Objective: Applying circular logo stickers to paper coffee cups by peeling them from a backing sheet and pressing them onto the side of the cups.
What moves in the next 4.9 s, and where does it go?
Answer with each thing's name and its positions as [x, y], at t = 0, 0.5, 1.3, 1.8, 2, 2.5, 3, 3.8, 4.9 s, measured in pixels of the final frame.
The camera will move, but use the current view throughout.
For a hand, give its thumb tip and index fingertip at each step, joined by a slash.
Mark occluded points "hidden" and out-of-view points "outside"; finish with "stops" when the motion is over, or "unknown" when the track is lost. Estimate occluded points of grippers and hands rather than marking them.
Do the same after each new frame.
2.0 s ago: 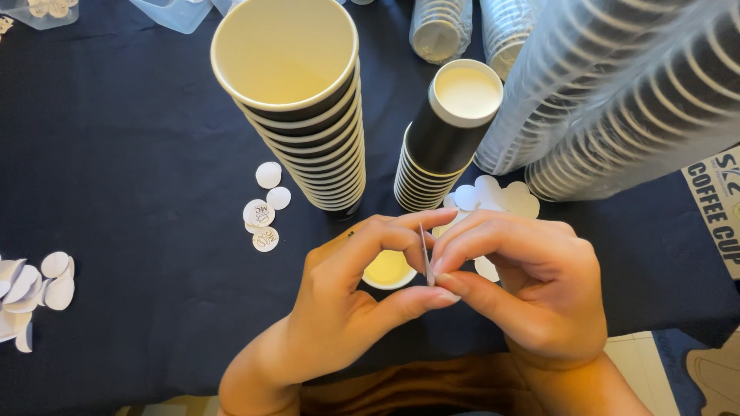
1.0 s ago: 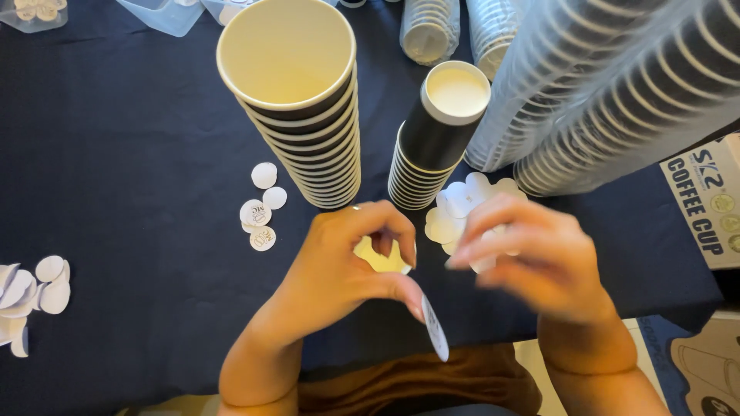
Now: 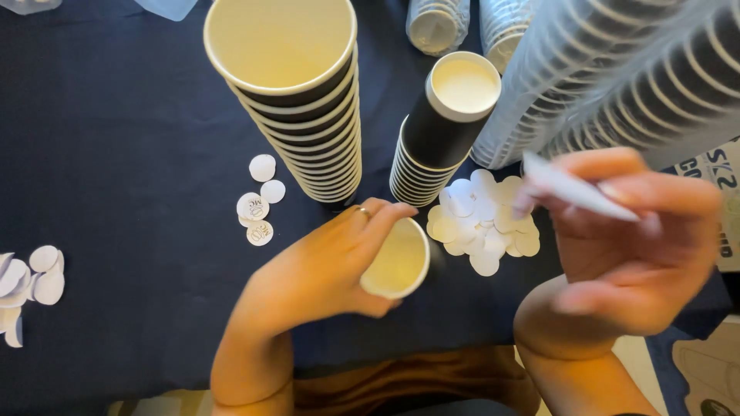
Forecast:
black paper cup: [395, 259] [426, 192] [413, 192] [413, 188] [409, 189] [416, 195] [419, 197] outside [251, 1]
black paper cup: [453, 109] [453, 109] [453, 109] [453, 109] [453, 109] [453, 109] [453, 109] [453, 109] [437, 114]
round logo sticker: [578, 188] [515, 92] [526, 224] [476, 235] [461, 231] [435, 240] [435, 236] hidden hidden
left hand: [387, 307]/[409, 215] [417, 271]/[370, 133] [389, 236]/[352, 122] [377, 214]/[345, 120] [380, 208]/[350, 120] [386, 213]/[365, 119] [414, 240]/[368, 120] [272, 54]/[101, 48] [449, 186]/[388, 95]
right hand: [560, 310]/[612, 194] [411, 278]/[532, 126] [539, 244]/[554, 223] [496, 239]/[508, 212] [479, 232]/[491, 204] [451, 238]/[503, 179] [450, 234]/[509, 184] [415, 138]/[500, 67] [394, 133]/[462, 53]

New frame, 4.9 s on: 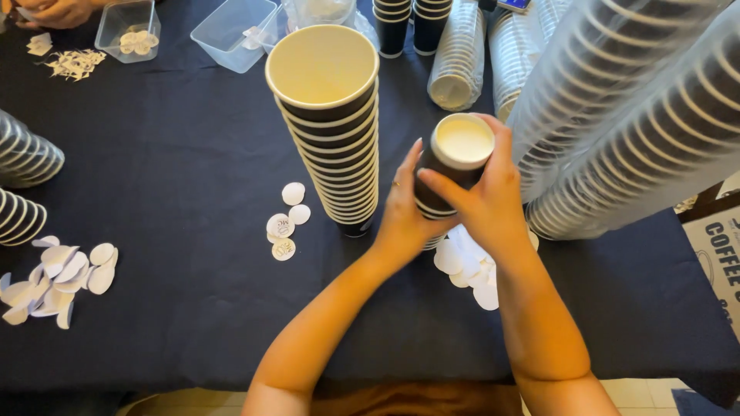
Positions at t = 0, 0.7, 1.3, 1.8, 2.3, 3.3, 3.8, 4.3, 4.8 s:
black paper cup: [456, 159] [530, 151] [399, 249] [378, 257] [360, 261] [363, 267] stops
black paper cup: hidden [440, 151] [440, 151] [440, 151] [449, 149] [530, 184] [551, 156] [330, 346] [284, 275]
short stack of black cups: [432, 217] [428, 217] [428, 199] [428, 199] [428, 199] [454, 204] [437, 218] stops
left hand: [465, 223]/[415, 143] [455, 213]/[423, 151] [355, 297]/[380, 235] [392, 288]/[366, 229] [378, 289]/[340, 231] [493, 230]/[451, 174] [506, 259]/[401, 182] [333, 349]/[301, 318] [319, 285]/[235, 279]
right hand: [418, 172]/[478, 113] [515, 200]/[596, 107] [434, 318]/[485, 269] [410, 191]/[459, 110] [417, 180]/[458, 106] [494, 223]/[521, 139] [537, 219]/[590, 122] [447, 210]/[470, 128] [422, 185]/[444, 125]

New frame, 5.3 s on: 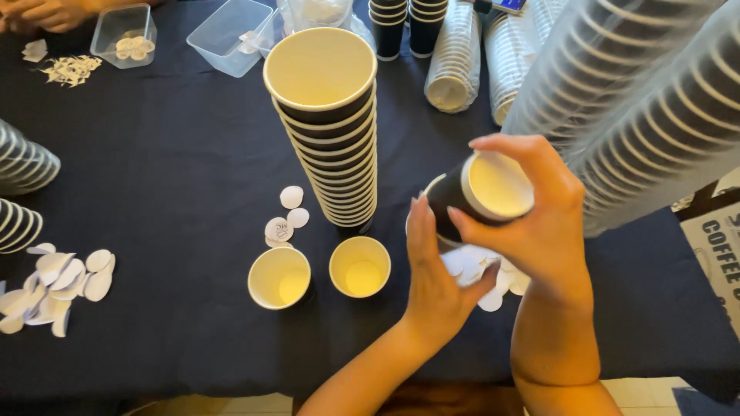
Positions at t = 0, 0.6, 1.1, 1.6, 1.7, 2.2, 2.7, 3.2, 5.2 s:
black paper cup: [480, 196] [531, 199] [511, 165] [442, 236] [424, 257] [438, 267] [421, 254] stops
black paper cup: hidden hidden [440, 168] [440, 168] [440, 168] [440, 168] [459, 155] [541, 264] [418, 266]
short stack of black cups: [432, 214] [456, 207] [421, 192] [421, 192] [421, 192] [421, 192] [423, 184] [432, 196] [416, 184]
left hand: [493, 268]/[431, 219] [493, 222]/[453, 173] [472, 219]/[403, 176] [479, 297]/[442, 214] [463, 284]/[423, 227] [459, 290]/[415, 245] [494, 324]/[412, 254] [470, 249]/[464, 202] [386, 278]/[355, 203]
right hand: [451, 203]/[476, 149] [500, 219]/[524, 165] [523, 181]/[577, 131] [465, 279]/[495, 220] [465, 285]/[478, 226] [418, 182]/[448, 115] [428, 172]/[457, 112] [479, 295]/[572, 236] [571, 248]/[509, 179]

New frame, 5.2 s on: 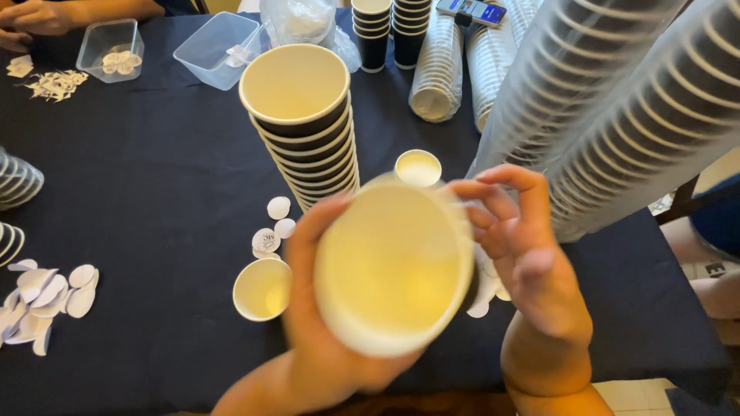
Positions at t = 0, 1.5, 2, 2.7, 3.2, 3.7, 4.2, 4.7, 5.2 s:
black paper cup: [395, 266] [385, 309] stops
round logo sticker: [266, 240] [266, 240] [264, 240] [245, 227] [368, 288] [407, 231] [401, 230] [400, 232] [403, 237]
left hand: [370, 281]/[339, 208] [215, 240]/[215, 228] [274, 253]/[268, 234] [260, 236]/[245, 224] [383, 308]/[376, 248] [395, 234]/[391, 224] [407, 246]/[410, 241] [414, 258]/[409, 240] [412, 261]/[407, 246]
right hand: [546, 247]/[490, 182] [394, 286]/[386, 230] [397, 295]/[391, 240] [401, 294]/[394, 240] [380, 310]/[395, 263] [436, 237]/[437, 232] [432, 247]/[433, 245] [432, 255]/[434, 250] [432, 261]/[436, 254]

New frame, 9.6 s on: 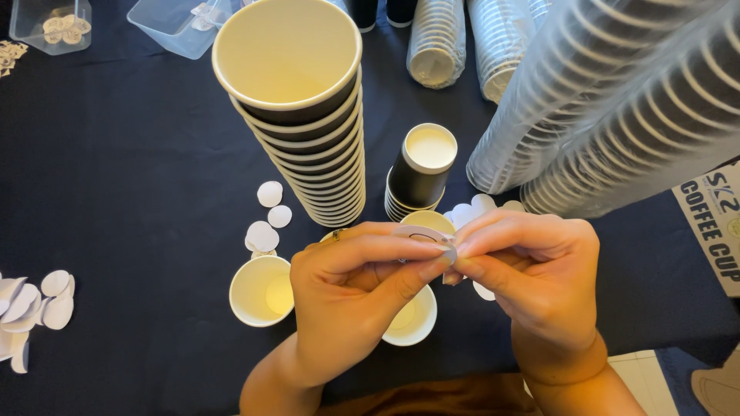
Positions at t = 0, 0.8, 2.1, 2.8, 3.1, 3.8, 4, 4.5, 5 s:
left hand: [441, 268]/[434, 252] [445, 267]/[437, 253] [444, 267]/[435, 248] [444, 258]/[436, 239] [445, 260]/[437, 242] [443, 265]/[437, 249] [445, 264]/[437, 248] [455, 266]/[445, 248] [462, 270]/[452, 237]

